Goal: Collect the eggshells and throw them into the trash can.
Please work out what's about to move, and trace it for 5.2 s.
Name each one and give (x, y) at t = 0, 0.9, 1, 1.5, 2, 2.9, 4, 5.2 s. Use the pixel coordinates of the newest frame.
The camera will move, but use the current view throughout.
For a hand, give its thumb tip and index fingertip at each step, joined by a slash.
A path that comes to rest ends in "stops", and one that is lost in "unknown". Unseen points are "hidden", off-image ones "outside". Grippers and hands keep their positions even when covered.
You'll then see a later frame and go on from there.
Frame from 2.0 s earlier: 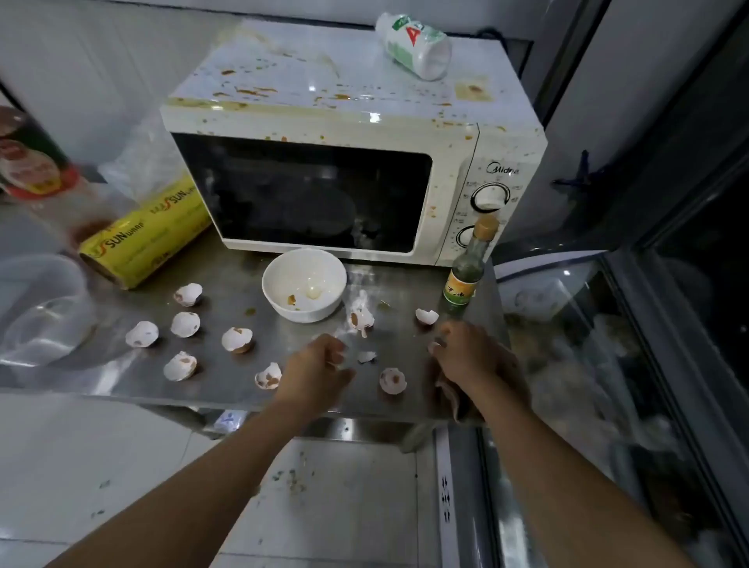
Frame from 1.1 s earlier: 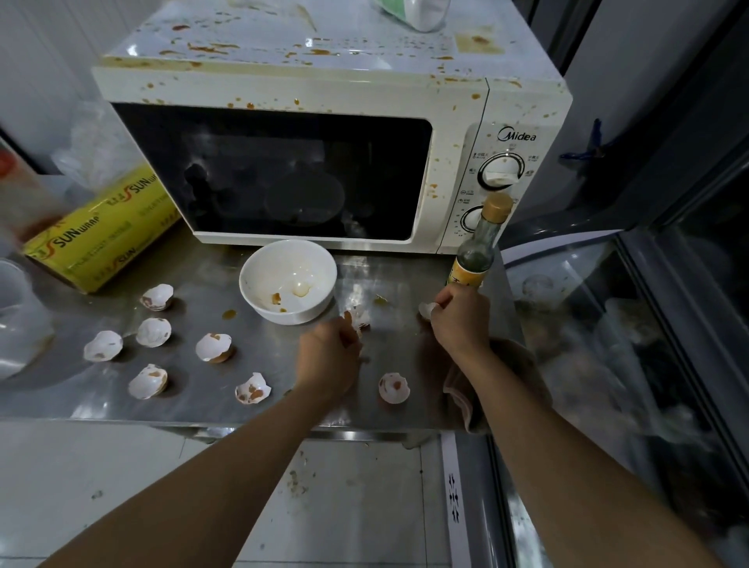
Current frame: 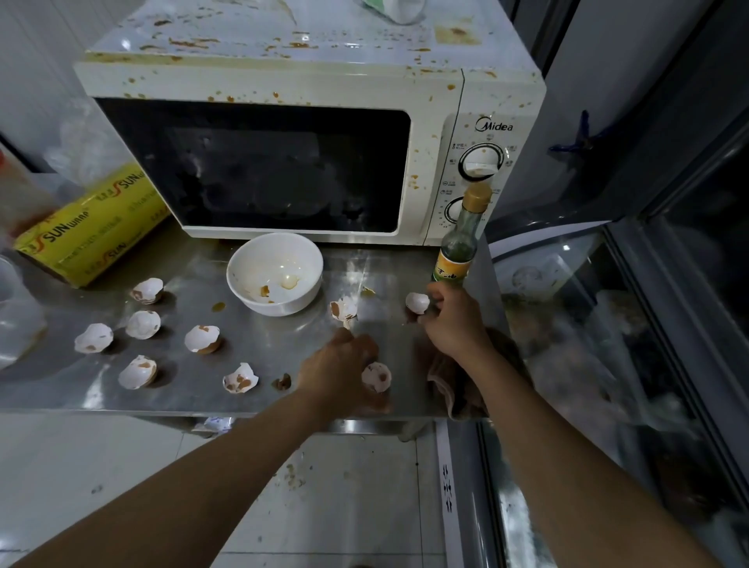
small white eggshell half: (417, 303) (340, 348) (336, 347) (318, 357) (322, 352) (320, 359) (291, 457) (328, 432)
speckled eggshell half: (376, 377) (325, 357) (320, 357) hidden hidden hidden hidden hidden
left hand: (387, 402)/(375, 353) (340, 370)/(325, 342) (337, 369)/(322, 342) (328, 377)/(315, 343) (332, 366)/(324, 336) (328, 371)/(321, 344) (303, 472)/(292, 444) (342, 437)/(319, 424)
right hand: (421, 314)/(428, 287) (331, 367)/(337, 323) (327, 368)/(334, 321) (348, 351)/(332, 331) (425, 326)/(413, 309) (438, 332)/(438, 313) (356, 436)/(338, 382) (361, 432)/(347, 381)

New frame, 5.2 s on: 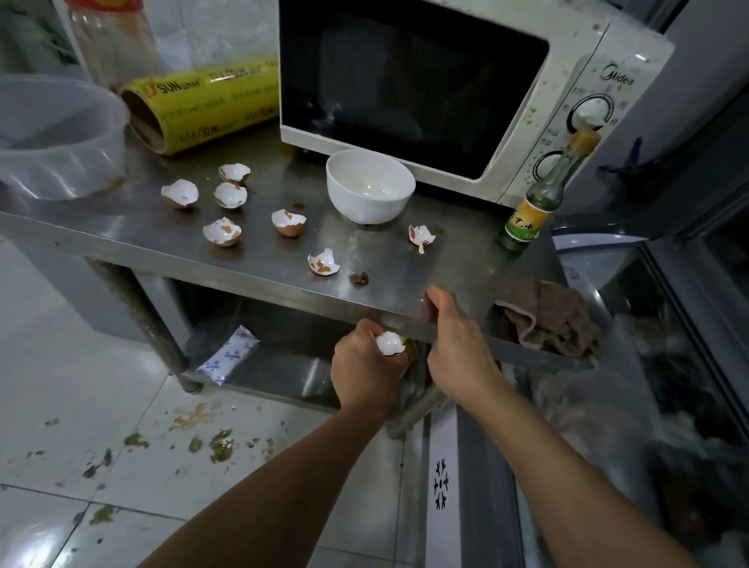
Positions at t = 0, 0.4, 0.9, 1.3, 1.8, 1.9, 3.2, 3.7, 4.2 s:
small white eggshell half: (390, 343) (375, 335) (333, 336) (333, 326) (270, 291) (261, 286) (223, 225) (223, 223) (184, 195)
jagged eggshell half: (323, 262) (323, 262) (323, 262) (323, 262) (322, 262) (325, 263) (295, 223) (294, 226) (247, 177)
brown eggshell half: (289, 223) (289, 223) (289, 223) (289, 223) (289, 223) (289, 223) (284, 223) (284, 225) (233, 171)
brown eggshell fragment: (359, 279) (359, 279) (352, 291) (333, 322) (277, 289) (269, 285) (233, 230) (232, 229) (194, 200)
left hand: (404, 349)/(382, 334) (388, 341)/(368, 326) (343, 342)/(329, 323) (345, 328)/(332, 317) (288, 299)/(270, 280) (277, 294)/(259, 273) (235, 231)/(221, 217) (227, 223)/(230, 208) (196, 204)/(185, 184)
right hand: (439, 334)/(431, 284) (429, 337)/(398, 288) (371, 311)/(350, 269) (363, 329)/(338, 284) (311, 263)/(328, 232) (305, 271)/(324, 239) (271, 231)/(285, 207) (276, 233)/(283, 203) (220, 182)/(234, 169)

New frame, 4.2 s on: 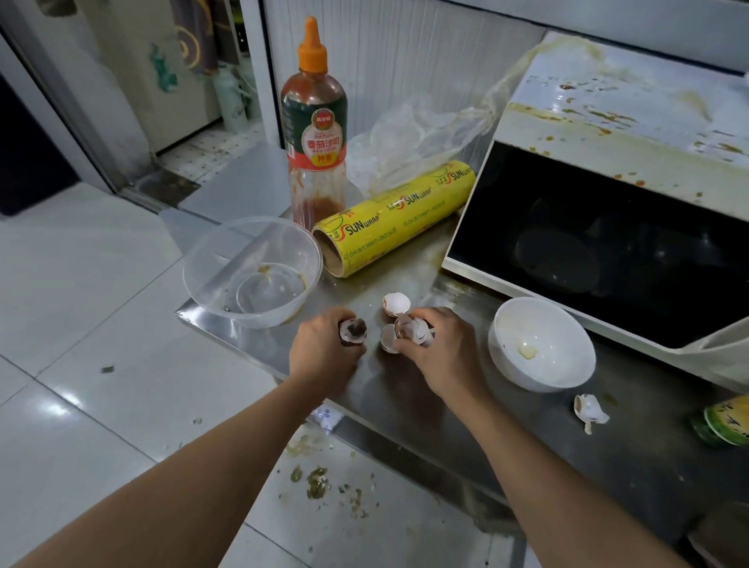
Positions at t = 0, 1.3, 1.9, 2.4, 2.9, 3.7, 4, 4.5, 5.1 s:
small white eggshell half: (352, 331) (401, 305) (472, 372) (520, 415) (528, 420) (522, 422) (527, 429) (558, 445) (604, 497)
jagged eggshell half: (414, 330) (458, 328) (582, 423) (621, 404) (597, 403) (592, 414) (616, 420) (685, 452) outside
brown eggshell fragment: (357, 328) (406, 303) (482, 373) (534, 416) (543, 422) (536, 424) (543, 431) (577, 450) (635, 511)
left hand: (361, 343)/(354, 319) (406, 320)/(406, 301) (483, 396)/(480, 370) (531, 430)/(526, 404) (540, 436)/(532, 409) (533, 444)/(526, 412) (538, 447)/(531, 418) (574, 466)/(565, 434) (624, 536)/(618, 478)
right hand: (392, 340)/(404, 323) (440, 330)/(455, 308) (560, 426)/(571, 407) (606, 409)/(618, 378) (579, 422)/(592, 378) (575, 426)/(591, 399) (594, 430)/(613, 402) (660, 463)/(680, 431) outside

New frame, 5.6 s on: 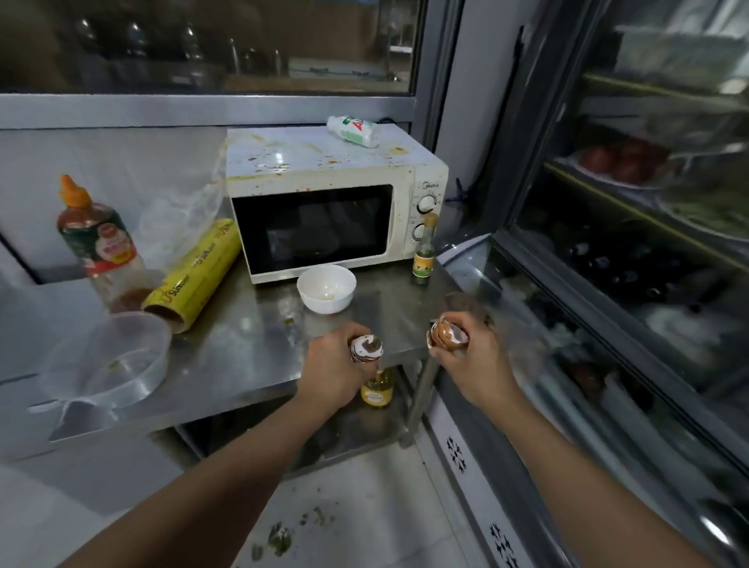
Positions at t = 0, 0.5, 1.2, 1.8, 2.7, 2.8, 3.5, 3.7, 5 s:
small white eggshell half: (366, 348) (530, 438) hidden hidden hidden hidden hidden hidden hidden
jagged eggshell half: (448, 335) (656, 470) hidden hidden hidden hidden hidden hidden hidden
brown eggshell fragment: (372, 344) (539, 436) hidden hidden hidden hidden hidden hidden hidden
left hand: (375, 364)/(370, 339) (555, 479)/(556, 442) unknown
right hand: (430, 350)/(439, 319) (634, 494)/(655, 452) unknown

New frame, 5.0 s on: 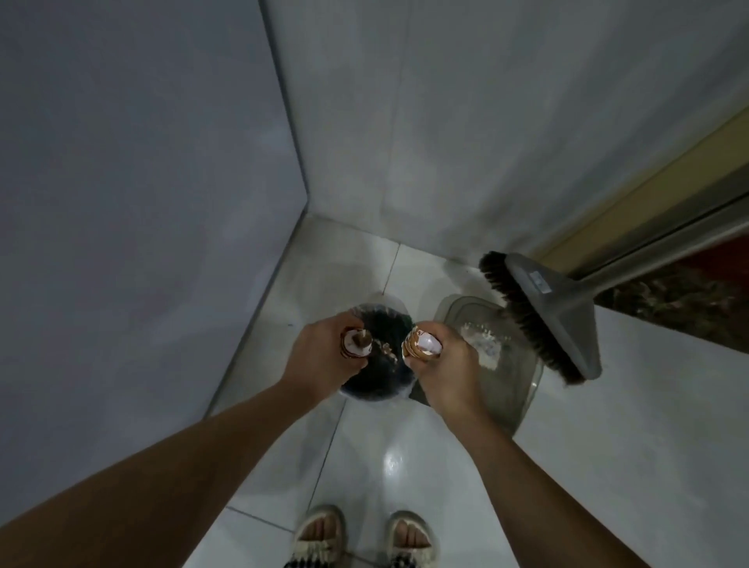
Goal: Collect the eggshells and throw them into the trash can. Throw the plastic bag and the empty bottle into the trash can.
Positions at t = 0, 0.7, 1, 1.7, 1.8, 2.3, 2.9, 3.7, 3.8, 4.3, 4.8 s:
left hand: (366, 360)/(366, 334) (355, 354)/(354, 327) (345, 361)/(344, 329) (288, 341)/(232, 221) (152, 372)/(57, 171) unknown
right hand: (406, 360)/(412, 329) (380, 367)/(385, 335) (392, 366)/(398, 327) (470, 314)/(458, 171) (474, 319)/(452, 75) unknown

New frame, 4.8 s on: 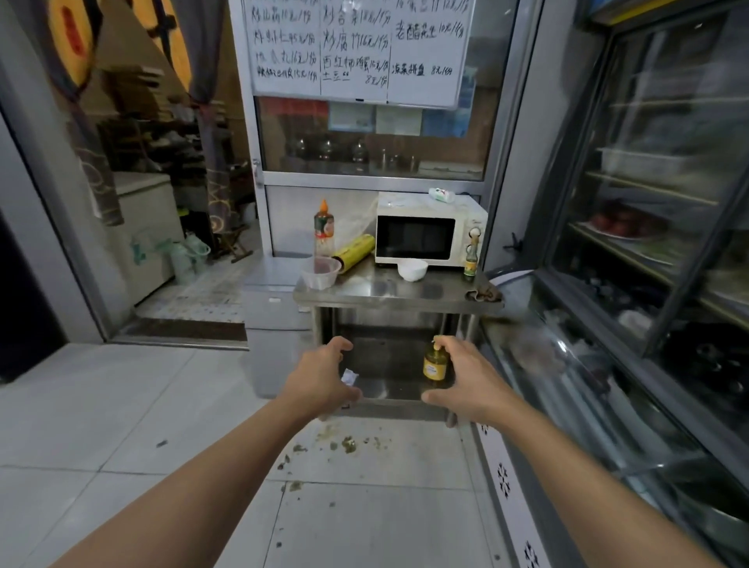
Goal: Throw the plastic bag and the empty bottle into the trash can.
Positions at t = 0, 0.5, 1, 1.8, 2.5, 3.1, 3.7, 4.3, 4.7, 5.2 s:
clear plastic bag: (355, 228) (355, 228) (355, 228) (355, 228) (355, 228) (355, 228) (347, 235) (348, 243) (341, 229) (345, 210)
left hand: (362, 390)/(351, 341) (376, 297)/(365, 273) (352, 269)/(344, 251) (320, 242)/(313, 229) (314, 216)/(309, 206) (310, 217)/(312, 208) (338, 233)/(344, 214) (341, 229)/(346, 229) (341, 210)/(343, 213) (346, 189)/(347, 191)
right hand: (420, 392)/(434, 331) (410, 294)/(416, 263) (382, 267)/(387, 244) (345, 237)/(353, 221) (341, 214)/(348, 201) (339, 214)/(351, 204) (348, 221)/(361, 210) (352, 221)/(365, 210) (356, 209)/(369, 198) (368, 193)/(380, 183)

